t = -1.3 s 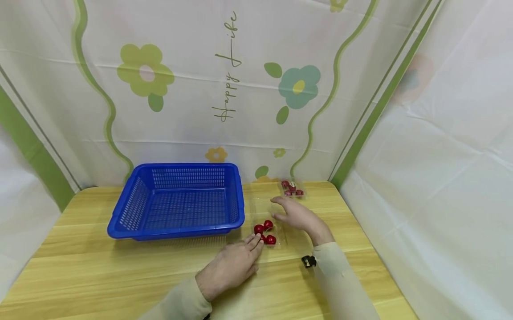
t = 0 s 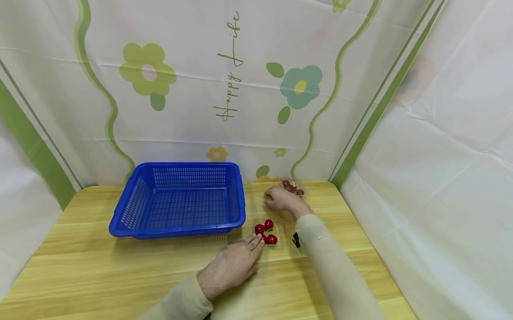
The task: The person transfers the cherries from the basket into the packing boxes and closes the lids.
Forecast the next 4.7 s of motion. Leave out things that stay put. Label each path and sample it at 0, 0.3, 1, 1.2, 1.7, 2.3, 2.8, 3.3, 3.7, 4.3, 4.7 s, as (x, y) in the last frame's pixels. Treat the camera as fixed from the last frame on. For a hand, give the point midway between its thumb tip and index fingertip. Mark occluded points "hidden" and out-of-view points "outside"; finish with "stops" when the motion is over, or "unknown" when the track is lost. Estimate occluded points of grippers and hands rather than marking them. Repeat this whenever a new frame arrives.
right hand: (264, 200) (264, 197) (267, 190) (268, 190) (270, 192) (271, 199) (270, 211) (266, 217) (264, 220) (264, 232) (263, 233)

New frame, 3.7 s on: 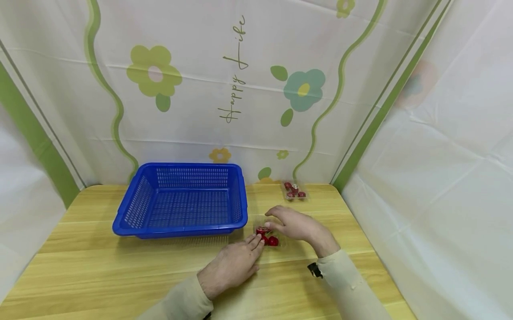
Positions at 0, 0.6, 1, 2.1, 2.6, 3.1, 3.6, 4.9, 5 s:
left hand: (260, 257) (249, 253) (253, 249) (256, 244) stops
right hand: (266, 222) (265, 234) (265, 235) (264, 236) (264, 236) (275, 234) (281, 232) stops

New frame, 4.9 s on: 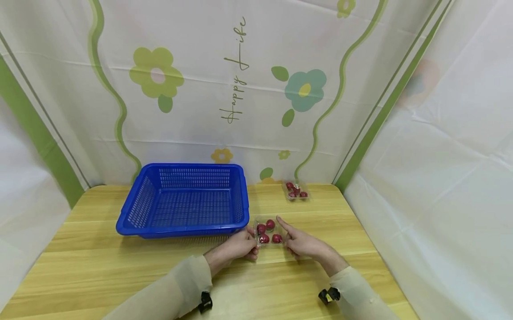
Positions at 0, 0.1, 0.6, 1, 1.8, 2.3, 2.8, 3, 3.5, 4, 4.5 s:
clear plastic clamshell box of cherries: (270, 232) (270, 232) (273, 232) (278, 230) (295, 216) (303, 212) stops
left hand: (256, 241) (257, 242) (262, 242) (265, 240) (265, 242) (266, 242) (263, 241) (256, 235) (223, 213) (177, 193) unknown
right hand: (280, 229) (281, 228) (270, 229) (271, 230) (290, 216) (297, 212) (298, 208) (296, 205) (293, 201) (290, 193) unknown

